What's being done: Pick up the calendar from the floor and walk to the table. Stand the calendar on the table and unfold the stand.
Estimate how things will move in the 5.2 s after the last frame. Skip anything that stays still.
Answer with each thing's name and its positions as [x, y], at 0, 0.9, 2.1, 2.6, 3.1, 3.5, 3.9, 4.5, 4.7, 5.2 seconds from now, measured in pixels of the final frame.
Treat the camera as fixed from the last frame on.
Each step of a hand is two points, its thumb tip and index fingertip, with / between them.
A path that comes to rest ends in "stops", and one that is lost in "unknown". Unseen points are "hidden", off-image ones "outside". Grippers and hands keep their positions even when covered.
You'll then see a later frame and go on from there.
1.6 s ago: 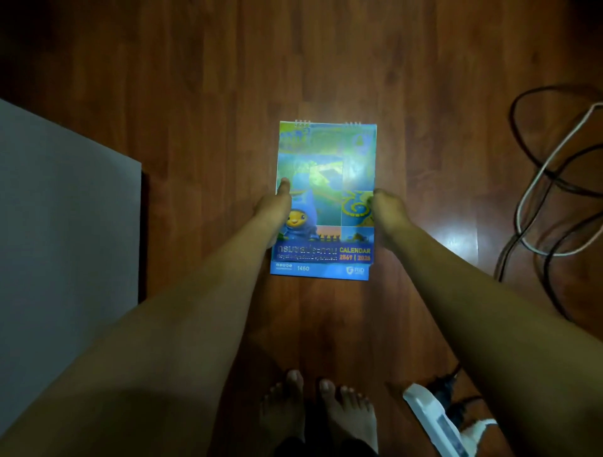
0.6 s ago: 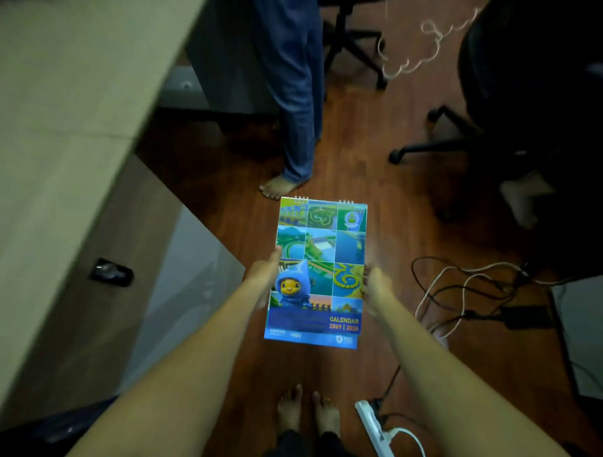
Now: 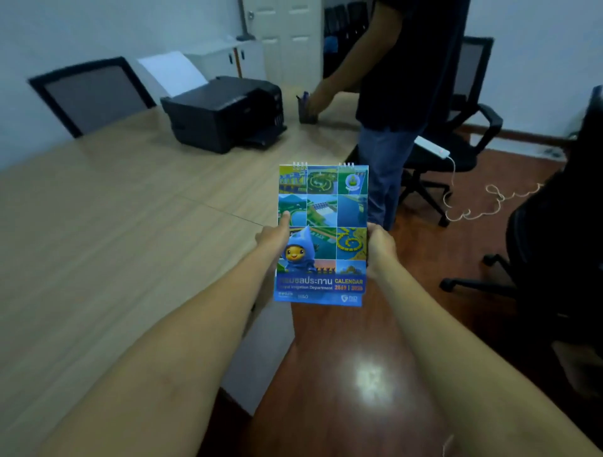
blue spiral-bound desk calendar: [322, 234] outside outside outside outside outside outside outside outside outside
left hand: [286, 204]/[276, 233] outside outside outside outside outside outside outside outside outside
right hand: [363, 228]/[353, 225] outside outside outside outside outside outside outside outside outside

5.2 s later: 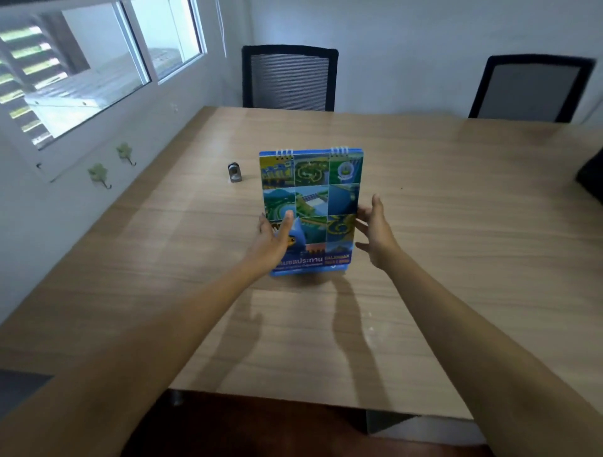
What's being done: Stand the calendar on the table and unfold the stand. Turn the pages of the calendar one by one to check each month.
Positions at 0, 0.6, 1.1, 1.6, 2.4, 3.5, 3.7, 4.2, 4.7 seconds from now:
blue spiral-bound desk calendar: [310, 211] [307, 212] [305, 221] [303, 225] [305, 216] [308, 227] [303, 219] [304, 214] [305, 214]
left hand: [294, 208]/[264, 210] [261, 196]/[272, 202] [257, 212]/[261, 221] [234, 161]/[256, 173] [281, 160]/[270, 136] [224, 156]/[252, 191] [219, 121]/[257, 154] [267, 129]/[271, 144] [254, 178]/[276, 186]
right hand: [375, 197]/[345, 206] [353, 219]/[341, 216] [354, 219]/[350, 222] [385, 171]/[363, 180] [343, 160]/[356, 144] [401, 166]/[363, 197] [417, 126]/[367, 147] [349, 128]/[341, 138] [375, 183]/[350, 190]

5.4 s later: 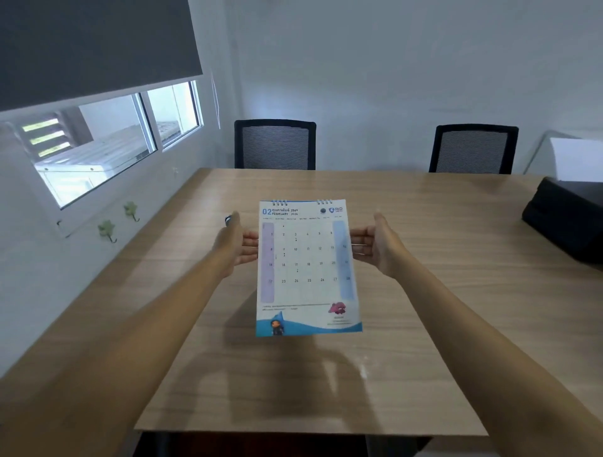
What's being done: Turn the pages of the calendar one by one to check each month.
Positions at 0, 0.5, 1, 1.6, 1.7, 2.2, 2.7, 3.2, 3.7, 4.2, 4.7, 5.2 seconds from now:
left hand: [239, 212]/[263, 239] [262, 170]/[265, 183] [259, 194]/[268, 210] [256, 216]/[269, 230] [254, 217]/[268, 234] [222, 164]/[257, 189] [270, 188]/[274, 215] [254, 227]/[264, 242] [252, 219]/[265, 249] [248, 159]/[267, 181] [268, 186]/[265, 212] [256, 213]/[275, 226]
right hand: [374, 212]/[348, 237] [353, 166]/[332, 189] [354, 198]/[350, 204] [364, 215]/[342, 231] [369, 213]/[344, 231] [396, 167]/[351, 186] [334, 183]/[324, 202] [350, 225]/[334, 230] [357, 223]/[338, 243] [359, 171]/[337, 179] [334, 196]/[332, 210] [351, 219]/[326, 228]

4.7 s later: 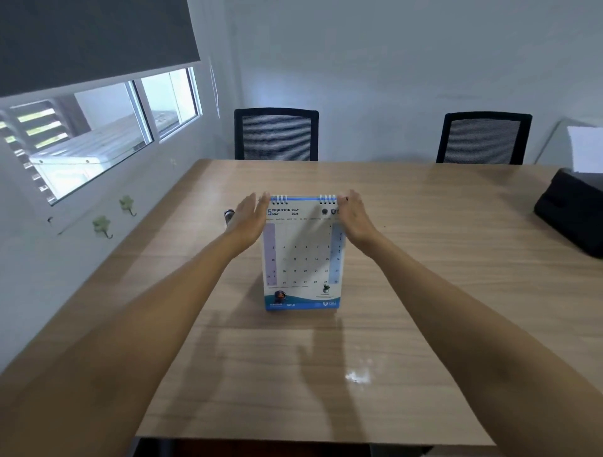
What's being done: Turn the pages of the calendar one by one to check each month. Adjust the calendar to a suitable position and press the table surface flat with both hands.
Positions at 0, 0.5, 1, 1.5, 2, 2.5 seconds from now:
left hand: [266, 182]/[264, 208] [254, 210]/[275, 223] [221, 171]/[257, 211] [282, 196]/[268, 195] [274, 240]/[247, 214] [281, 344]/[264, 321]
right hand: [338, 191]/[336, 207] [355, 217]/[329, 225] [379, 187]/[354, 210] [328, 206]/[340, 184] [334, 242]/[351, 216] [326, 341]/[334, 320]

